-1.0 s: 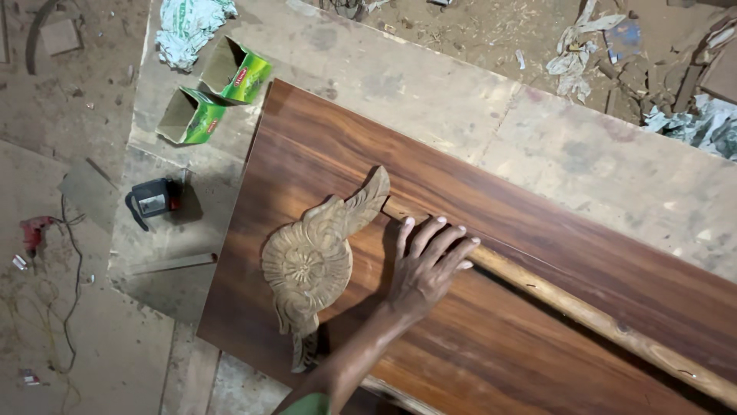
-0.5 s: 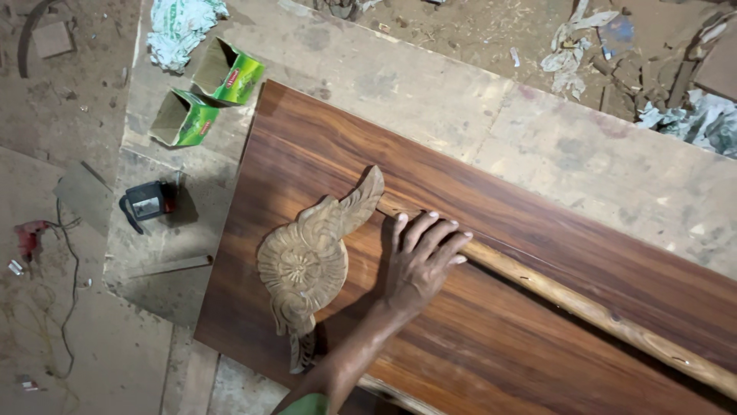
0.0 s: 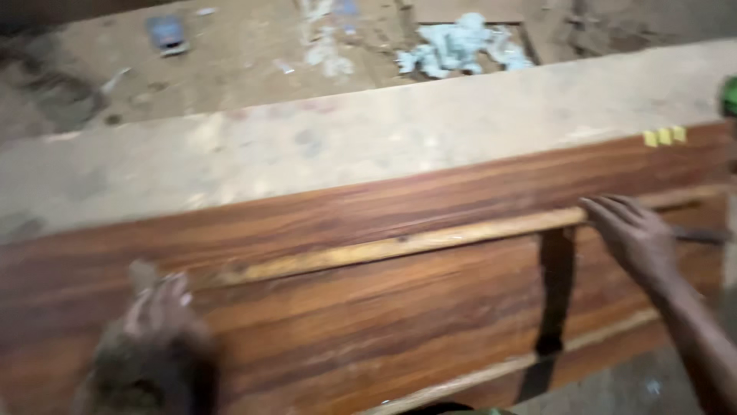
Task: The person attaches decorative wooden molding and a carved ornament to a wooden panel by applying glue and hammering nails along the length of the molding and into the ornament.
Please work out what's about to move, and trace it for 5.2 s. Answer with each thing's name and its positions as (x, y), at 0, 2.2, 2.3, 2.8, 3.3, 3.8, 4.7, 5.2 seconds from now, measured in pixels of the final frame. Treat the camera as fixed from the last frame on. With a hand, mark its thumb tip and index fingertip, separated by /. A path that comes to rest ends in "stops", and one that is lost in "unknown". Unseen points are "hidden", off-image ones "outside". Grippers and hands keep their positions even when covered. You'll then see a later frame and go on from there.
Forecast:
hammer with wooden handle: (700, 234) (626, 252) (541, 286) (390, 339) stops
long wooden molding strip: (443, 239) (460, 197) (460, 197) (433, 219) (415, 238) (409, 239) (411, 233) (428, 233)
left hand: (176, 288)/(168, 274) (214, 294)/(218, 276) (214, 289)/(216, 268) (224, 278)/(206, 243) (229, 293)/(176, 272) (232, 290)/(165, 278) (238, 290)/(222, 263) (233, 281)/(220, 260)
right hand: (596, 220)/(589, 201) (619, 275)/(621, 247) (554, 303)/(548, 275) (294, 279)/(290, 253) (291, 277)/(280, 256) (293, 275)/(284, 255) (286, 269)/(277, 251) (279, 272)/(269, 255)

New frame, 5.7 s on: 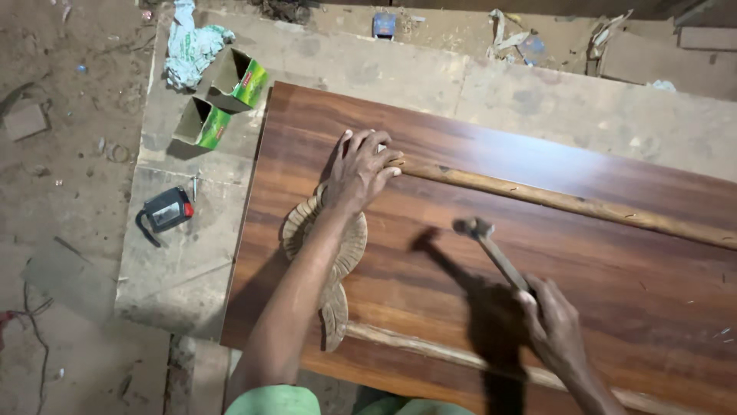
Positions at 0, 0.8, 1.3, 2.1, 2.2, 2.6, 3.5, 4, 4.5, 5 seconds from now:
hammer with wooden handle: (509, 272) (485, 227) (456, 197) (462, 195) (468, 208) (596, 305) outside stops
long wooden molding strip: (599, 210) (599, 210) (599, 210) (599, 210) (599, 210) (599, 210) (599, 210) (632, 255) (679, 267) (712, 250)
left hand: (399, 172)/(399, 157) (396, 169)/(397, 155) (391, 170)/(398, 154) (380, 173)/(382, 115) (378, 173)/(381, 115) (389, 175)/(394, 154) outside outside outside outside
right hand: (520, 292)/(525, 270) (484, 245)/(489, 219) (478, 234)/(474, 202) (488, 235)/(479, 207) (480, 235)/(479, 206) (606, 354)/(624, 326) outside outside outside outside

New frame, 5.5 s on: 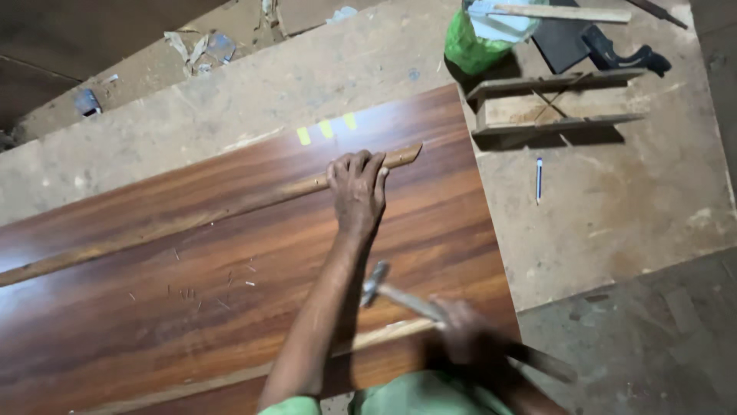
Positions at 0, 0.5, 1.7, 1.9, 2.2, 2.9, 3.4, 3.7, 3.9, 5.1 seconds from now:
hammer with wooden handle: (432, 311) (462, 196) (485, 211) (447, 194) (457, 193) (440, 250) (408, 275) (408, 275) (408, 275) (473, 274)
left hand: (386, 170)/(382, 153) (387, 166)/(382, 150) (389, 164)/(384, 149) (390, 163)/(385, 147) (391, 162)/(385, 146) (323, 235)/(320, 217) (169, 247)/(146, 228) (172, 254)/(145, 229) (176, 259)/(143, 227) (158, 211)/(133, 184)
right hand: (430, 331)/(432, 291) (478, 235)/(477, 198) (487, 229)/(482, 205) (475, 224)/(468, 191) (483, 224)/(479, 193) (473, 270)/(473, 246) (255, 272)/(252, 252) (255, 239)/(255, 218) (284, 248)/(286, 228) (451, 262)/(480, 248)

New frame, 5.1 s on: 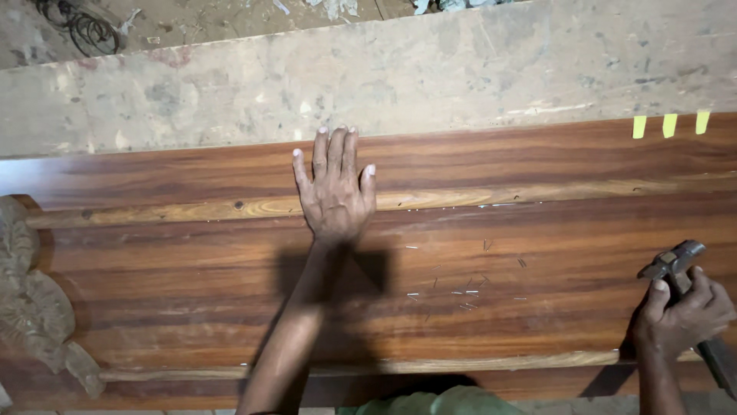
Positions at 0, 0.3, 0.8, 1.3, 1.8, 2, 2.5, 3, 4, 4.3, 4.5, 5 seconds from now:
hammer with wooden handle: (694, 311) (695, 310) (695, 311) (695, 307) (539, 254) (472, 240) (451, 250) (465, 263) (529, 258) (619, 278) (628, 273) (623, 279)
left hand: (369, 167)/(349, 127) (367, 172)/(348, 130) (364, 169)/(348, 130) (367, 168)/(348, 127) (366, 162)/(346, 122) (365, 158)/(346, 119) (363, 153)/(345, 115) (362, 148)/(345, 113) (372, 148)/(355, 116) (549, 154)/(539, 116) (567, 144)/(543, 102) (572, 142)/(547, 109)
right hand: (661, 289)/(695, 281) (661, 291)/(694, 282) (660, 290)/(694, 282) (666, 290)/(678, 293) (549, 279)/(568, 246) (495, 276)/(495, 243) (487, 277)/(478, 250) (487, 285)/(489, 264) (547, 284)/(547, 251) (632, 313)/(640, 284) (638, 310)/(644, 281) (627, 309)/(634, 280)

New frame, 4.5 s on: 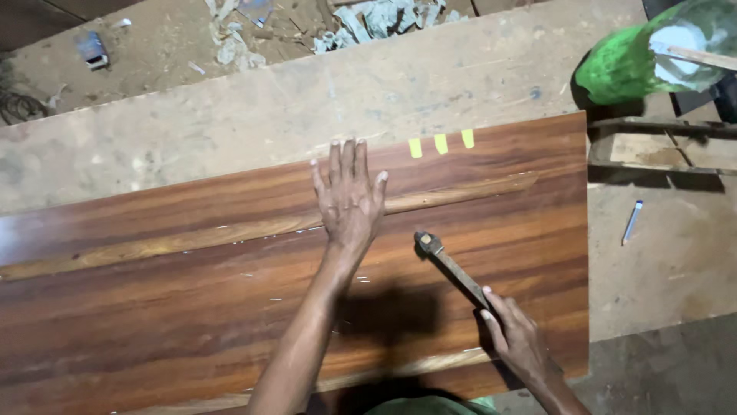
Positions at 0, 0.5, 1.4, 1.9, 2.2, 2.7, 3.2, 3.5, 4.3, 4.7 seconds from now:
hammer with wooden handle: (466, 281) (466, 287) (460, 255) (477, 272) (478, 276) (483, 255) (455, 237) (454, 244) (481, 286) (436, 275)
left hand: (385, 174)/(358, 141) (389, 171)/(368, 145) (388, 164)/(371, 139) (389, 162)/(373, 138) (392, 168)/(376, 143) (387, 163)/(371, 136) (388, 164)/(372, 138) (386, 165)/(371, 137) (349, 165)/(343, 131) (303, 169)/(288, 151)
right hand: (486, 314)/(488, 287) (480, 314)/(483, 286) (476, 297)/(480, 265) (486, 309)/(496, 287) (480, 304)/(495, 280) (496, 294)/(502, 264) (460, 253)/(465, 213) (457, 259)/(462, 218) (470, 314)/(482, 271) (452, 306)/(456, 270)

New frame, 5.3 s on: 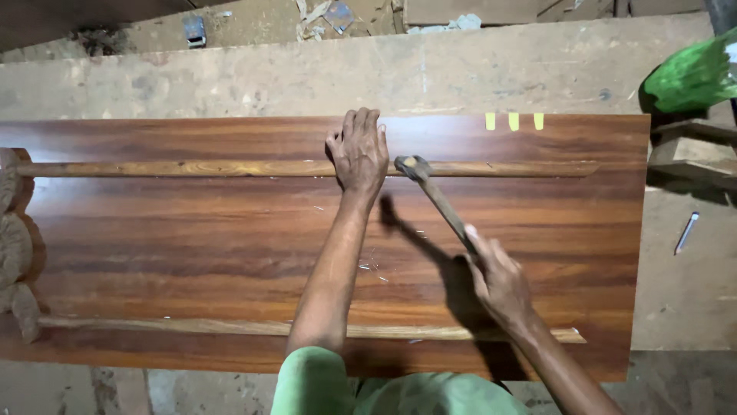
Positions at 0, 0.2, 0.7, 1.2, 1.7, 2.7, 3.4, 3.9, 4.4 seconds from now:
hammer with wooden handle: (451, 219) (438, 219) (442, 239) (426, 236) (439, 247) outside outside stops
hand saw with black handle: (724, 17) (724, 17) (724, 17) (724, 17) (724, 17) (724, 17) outside (688, 244) (434, 219)
left hand: (382, 131)/(375, 113) (380, 131)/(373, 113) (382, 127)/(378, 111) (381, 128)/(379, 113) (379, 124)/(380, 110) (373, 136)/(371, 118) (508, 272)/(510, 257) (675, 306)/(710, 259) (439, 203)/(416, 165)
right hand: (469, 257)/(471, 225) (465, 254)/(461, 220) (468, 255)/(470, 225) (464, 261)/(460, 228) (472, 255)/(475, 225) (663, 324)/(674, 312) outside (668, 280)/(680, 248) (570, 213)/(586, 177)

